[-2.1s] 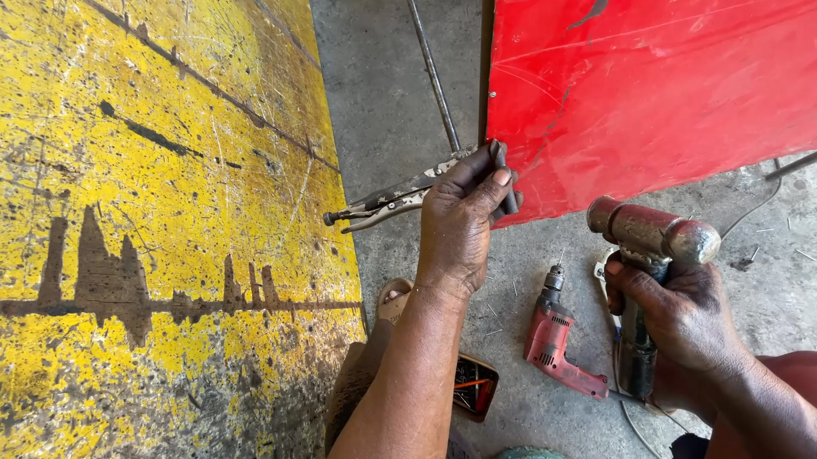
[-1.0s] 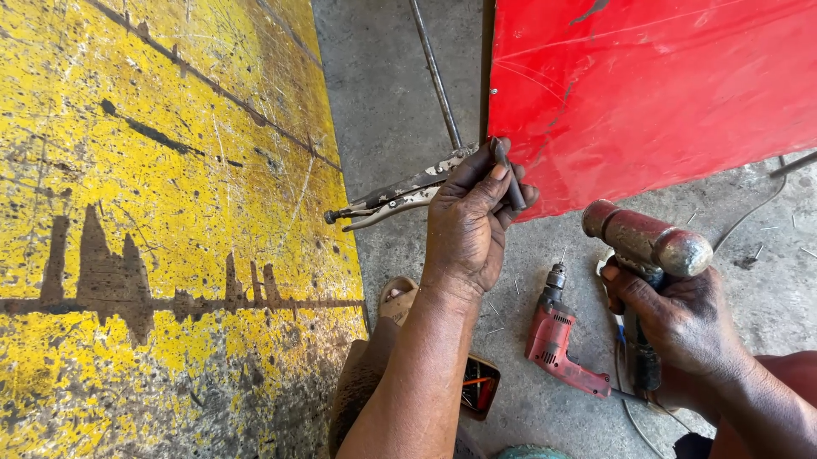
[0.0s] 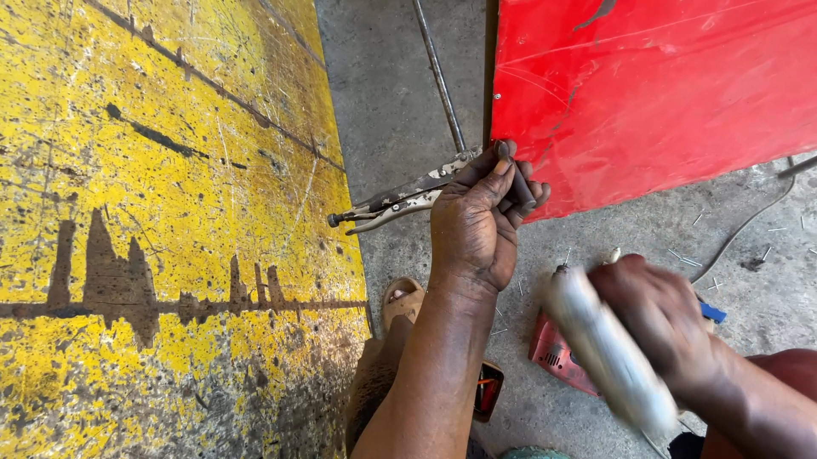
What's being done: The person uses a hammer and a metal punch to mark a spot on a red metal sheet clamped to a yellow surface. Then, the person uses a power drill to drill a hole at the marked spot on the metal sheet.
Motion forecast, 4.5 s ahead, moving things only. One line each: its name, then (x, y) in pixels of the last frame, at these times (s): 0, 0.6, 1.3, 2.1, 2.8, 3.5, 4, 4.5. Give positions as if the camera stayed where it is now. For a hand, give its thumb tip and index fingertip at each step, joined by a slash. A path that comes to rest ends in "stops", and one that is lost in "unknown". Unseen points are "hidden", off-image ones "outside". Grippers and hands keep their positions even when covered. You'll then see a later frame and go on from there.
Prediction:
ball-peen hammer with pipe handle: (613, 344) (613, 268) (614, 275) (610, 277) (612, 265) (700, 255) (713, 247) (740, 279)
dark metal punch: (518, 179) (513, 185) (513, 174) (516, 174) (508, 187) (454, 117) (455, 129) (442, 157)
left hand: (507, 167)/(510, 148) (507, 177)/(507, 158) (506, 165)/(506, 146) (506, 166)/(509, 142) (502, 180)/(504, 159) (460, 122)/(465, 112) (462, 132)/(467, 128) (446, 157)/(428, 142)
right hand: (596, 321)/(589, 292) (576, 275)/(587, 249) (578, 282)/(597, 265) (574, 286)/(574, 236) (581, 267)/(602, 256) (647, 254)/(648, 213) (656, 250)/(654, 209) (706, 259)/(690, 216)

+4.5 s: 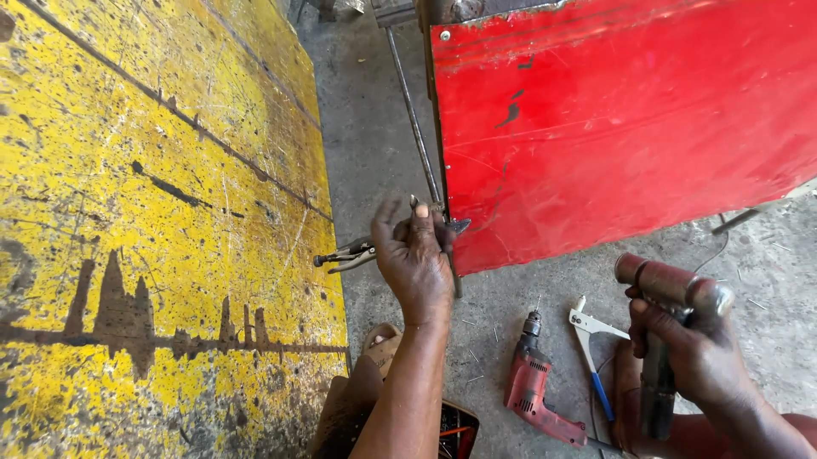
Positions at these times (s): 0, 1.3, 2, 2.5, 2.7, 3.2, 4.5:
ball-peen hammer with pipe handle: (664, 319) (608, 306) (605, 303) (601, 309) (600, 310) (603, 311) (596, 310)
dark metal punch: (416, 212) (475, 168) (335, 176) (467, 187) (476, 175) (474, 164) (477, 164)
left hand: (420, 212)/(405, 199) (481, 182)/(475, 153) (338, 174)/(315, 146) (468, 190)/(467, 151) (476, 174)/(475, 139) (469, 162)/(474, 127) (471, 153)/(474, 127)
right hand: (636, 302)/(623, 265) (590, 286)/(577, 281) (586, 281)/(576, 280) (581, 286)/(571, 286) (582, 286)/(573, 285) (585, 287)/(577, 287) (576, 292)/(568, 290)

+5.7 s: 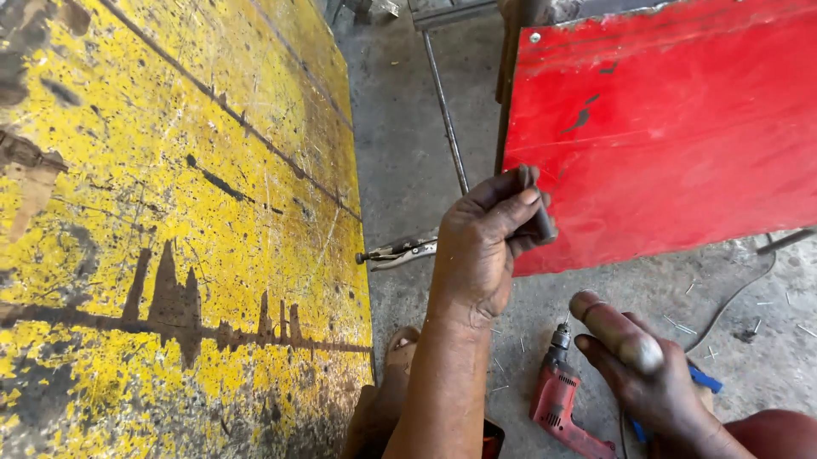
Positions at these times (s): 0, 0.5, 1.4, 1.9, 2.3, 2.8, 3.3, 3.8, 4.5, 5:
ball-peen hammer with pipe handle: (619, 339) (639, 359) (650, 357) (667, 355) (673, 359) (662, 355) (662, 355) (667, 355) (661, 357) (661, 357)
dark metal punch: (536, 204) (487, 261) (540, 363) (501, 295) (506, 299) (497, 292) (501, 285) (492, 290) (495, 283) (494, 282)
left hand: (529, 192)/(531, 172) (490, 258)/(491, 243) (525, 374)/(534, 358) (507, 293)/(480, 257) (510, 297)/(482, 256) (502, 291)/(501, 274) (505, 283)/(503, 263) (497, 289)/(496, 270) (499, 278)/(501, 264) (499, 274)/(501, 263)
right hand: (580, 340)/(579, 303) (614, 342)/(616, 345) (629, 335)/(628, 340) (646, 332)/(647, 341) (650, 336)/(654, 348) (641, 334)/(640, 344) (639, 333)/(642, 347) (645, 332)/(645, 342) (639, 332)/(640, 342) (640, 334)/(639, 345)

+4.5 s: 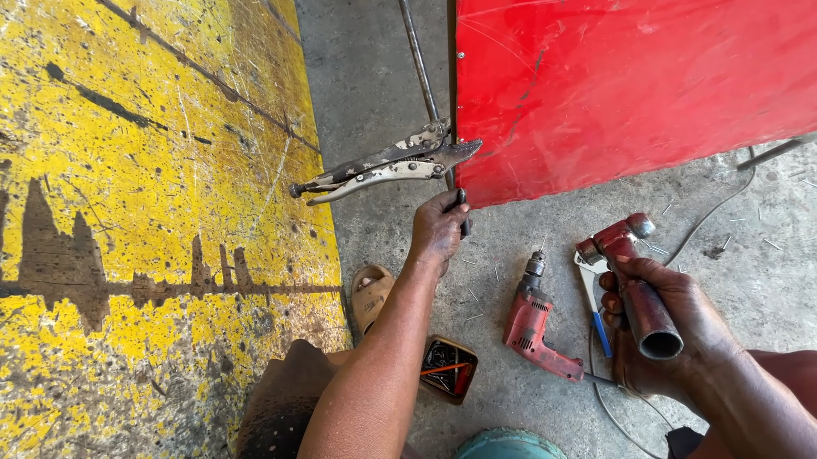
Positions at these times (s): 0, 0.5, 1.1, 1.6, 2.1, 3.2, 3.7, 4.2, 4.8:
ball-peen hammer with pipe handle: (634, 282) (634, 282) (632, 282) (631, 283) (626, 280) (528, 283) (533, 256) (531, 288) (533, 290)
right hand: (614, 257)/(613, 267) (614, 259)/(612, 271) (611, 261)/(611, 272) (610, 258)/(612, 269) (607, 260)/(605, 272) (507, 307)/(517, 273) (519, 275)/(532, 251) (519, 314)/(524, 281) (524, 313)/(519, 280)

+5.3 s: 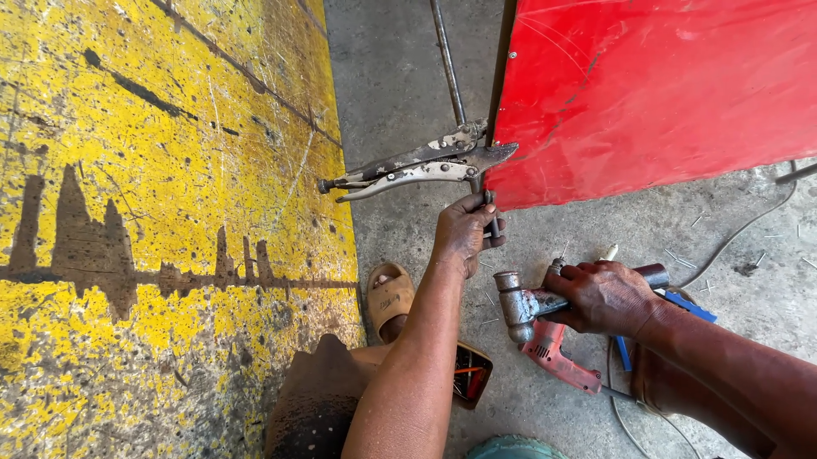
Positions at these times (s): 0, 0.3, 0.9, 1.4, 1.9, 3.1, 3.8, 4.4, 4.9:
ball-peen hammer with pipe handle: (560, 297) (560, 297) (561, 299) (557, 302) (561, 300) (560, 301) (562, 265) (589, 281) (769, 324)
dark metal punch: (493, 217) (491, 218) (489, 216) (489, 217) (485, 218) (489, 215) (492, 216) (482, 222) (522, 239)
left hand: (494, 208)/(493, 193) (494, 207)/(493, 193) (492, 207)/(493, 194) (493, 207)/(492, 194) (489, 208)/(488, 195) (493, 208)/(493, 196) (494, 204)/(494, 196) (485, 213)/(489, 207) (530, 212)/(539, 220)
right hand: (549, 322)/(548, 285) (547, 320)/(550, 287) (550, 322)/(549, 287) (551, 323)/(544, 287) (552, 324)/(551, 289) (550, 324)/(549, 289) (544, 299)/(545, 260) (569, 302)/(582, 277) (708, 290)/(686, 295)

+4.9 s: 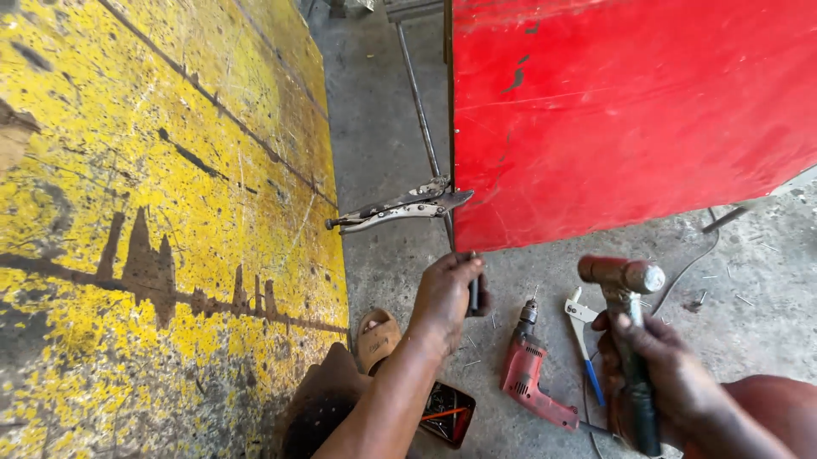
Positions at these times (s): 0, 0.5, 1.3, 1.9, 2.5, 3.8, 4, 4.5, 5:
ball-peen hammer with pipe handle: (627, 321) (591, 350) (609, 365) (638, 371) (601, 367) (416, 352) stops
dark metal punch: (475, 286) (540, 331) hidden hidden hidden hidden hidden hidden hidden
red power drill: (525, 366) (525, 366) (525, 366) (525, 366) (525, 366) (522, 391) (520, 399) (521, 401) (539, 398)
left hand: (479, 265)/(485, 270) (559, 339)/(546, 337) (457, 240)/(467, 262) (462, 257)/(465, 253) (474, 272)/(473, 278) (455, 323)/(447, 336) (475, 361)/(459, 363) (510, 380)/(489, 379) (541, 349)/(542, 359)
right hand: (614, 320)/(602, 328) (560, 359)/(563, 353) (581, 361)/(586, 360) (612, 357)/(615, 366) (572, 363)/(575, 358) (502, 406)/(539, 406) (495, 401)/(540, 401) (512, 387)/(514, 407) (557, 422)/(527, 400)

